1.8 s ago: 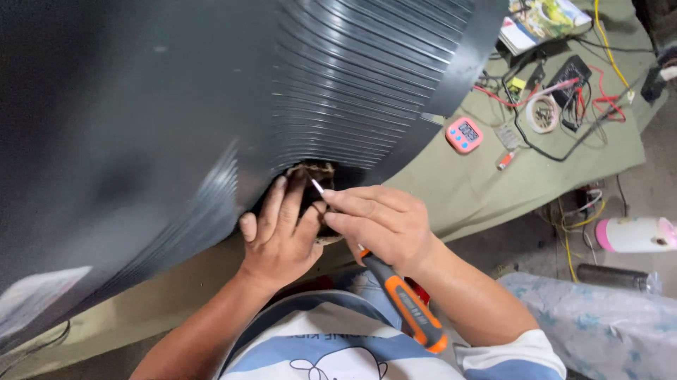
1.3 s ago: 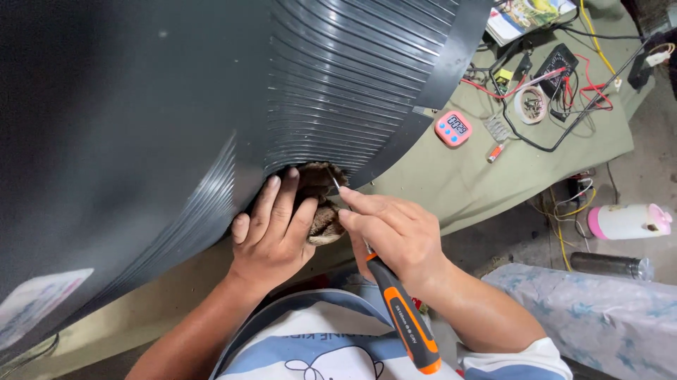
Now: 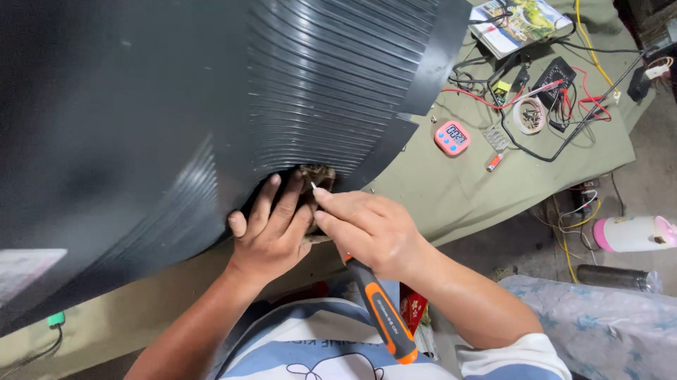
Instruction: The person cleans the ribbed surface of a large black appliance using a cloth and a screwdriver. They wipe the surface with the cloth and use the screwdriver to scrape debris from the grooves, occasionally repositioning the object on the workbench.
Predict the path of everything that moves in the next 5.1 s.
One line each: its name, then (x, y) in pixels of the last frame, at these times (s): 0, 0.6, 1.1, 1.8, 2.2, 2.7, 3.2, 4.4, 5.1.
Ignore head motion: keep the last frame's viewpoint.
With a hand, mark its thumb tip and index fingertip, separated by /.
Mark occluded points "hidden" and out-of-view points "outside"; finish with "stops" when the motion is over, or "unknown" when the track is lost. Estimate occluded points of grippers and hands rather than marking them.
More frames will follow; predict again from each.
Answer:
dirty brown cloth: (315, 190) (331, 207) (349, 205) (350, 195) (353, 195) (354, 194) (360, 192) (354, 196) (346, 192)
orange and black screwdriver: (365, 283) (440, 296) (414, 289) (415, 273) (425, 266) (416, 262) (419, 262) (443, 250) (433, 243)
left hand: (306, 216)/(313, 197) (312, 225)/(321, 203) (334, 212)/(338, 197) (340, 207)/(346, 194) (347, 198)/(343, 196) (348, 204)/(348, 195) (342, 201)/(358, 189) (347, 203)/(346, 196) (341, 203)/(344, 199)
right hand: (326, 225)/(319, 218) (399, 241)/(393, 229) (376, 235)/(365, 235) (368, 213)/(366, 213) (379, 212)/(381, 215) (371, 215)/(372, 216) (377, 215)/(376, 217) (389, 204)/(390, 207) (366, 197)/(369, 199)

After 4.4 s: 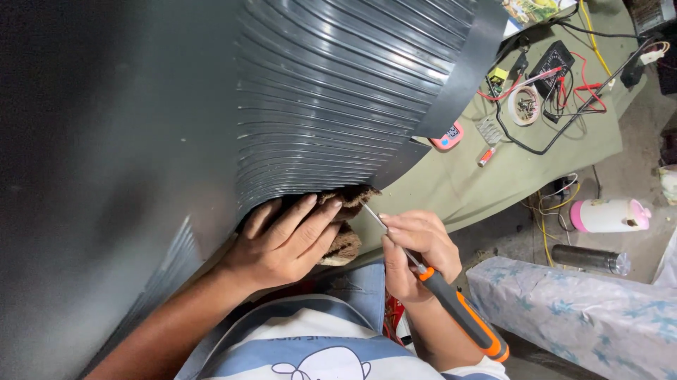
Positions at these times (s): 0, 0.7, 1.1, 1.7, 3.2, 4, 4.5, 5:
dirty brown cloth: (343, 225) (334, 222) (340, 226) (325, 235) (262, 240) outside outside (167, 307)
orange and black screwdriver: (442, 290) (433, 287) (455, 296) (428, 298) (416, 307) (411, 274) (415, 266) (397, 269)
left hand: (335, 235)/(334, 224) (328, 237)/(331, 229) (322, 235)/(329, 220) (312, 245)/(312, 238) (265, 295)/(252, 255) outside unknown
right hand: (383, 233)/(383, 236) (357, 229)/(360, 233) (391, 233)/(390, 235) (364, 239)/(365, 242) (371, 263)/(369, 264) (378, 239)/(379, 235) (394, 234)/(383, 227) (374, 237)/(366, 239)

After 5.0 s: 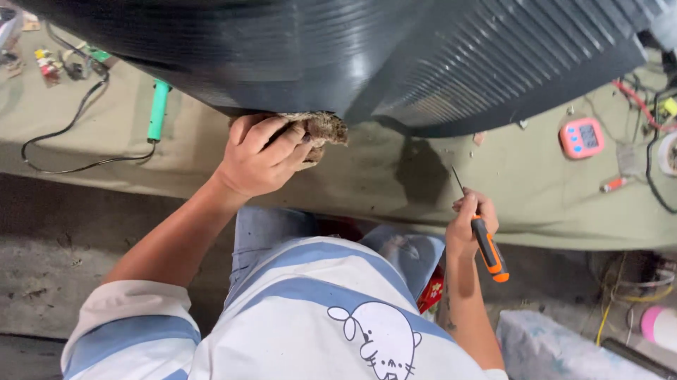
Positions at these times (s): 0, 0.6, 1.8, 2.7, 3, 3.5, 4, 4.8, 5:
dirty brown cloth: (317, 133) (401, 133) (404, 132) (413, 131) (407, 129) (414, 126) stops
orange and black screwdriver: (482, 234) (481, 256) (447, 222) (431, 202) (430, 199) (434, 199) (436, 204) (438, 204) (430, 198)
left hand: (307, 146)/(308, 141) (399, 164)/(394, 141) (405, 163)/(405, 142) (415, 162)/(417, 143) (419, 148)/(418, 136) (412, 158)/(412, 143) (411, 161)/(417, 135) stops
right hand: (474, 195)/(463, 194) (469, 216)/(462, 216) (424, 206)/(428, 184) (423, 172)/(421, 158) (421, 165)/(412, 153) (430, 165)/(421, 153) (433, 167)/(424, 155) (436, 167)/(426, 156) (427, 163)/(418, 152)

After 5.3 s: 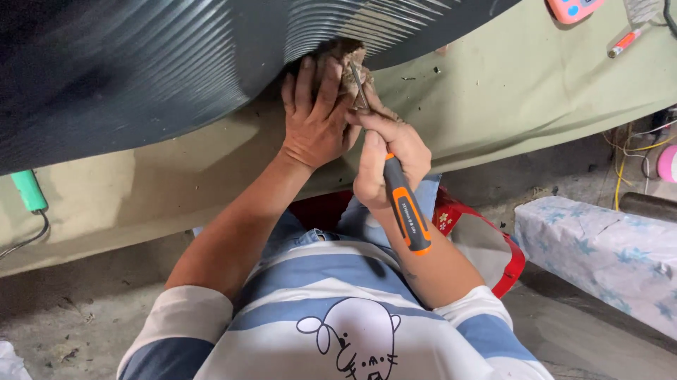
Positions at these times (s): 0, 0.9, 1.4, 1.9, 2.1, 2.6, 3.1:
dirty brown cloth: (345, 65) (392, 72) (398, 30) outside outside hidden hidden
orange and black screwdriver: (397, 179) (455, 211) (544, 183) (427, 84) (420, 91) (421, 90) (415, 100)
left hand: (360, 113)/(354, 77) (367, 93)/(381, 71) (394, 98)/(425, 59) outside (385, 129)/(462, 60) unknown
right hand: (376, 134)/(358, 121) (436, 166)/(425, 160) (526, 141)/(500, 145) (423, 101)/(430, 108) (416, 110)/(427, 95) (416, 104)/(432, 101) (411, 114)/(429, 107)

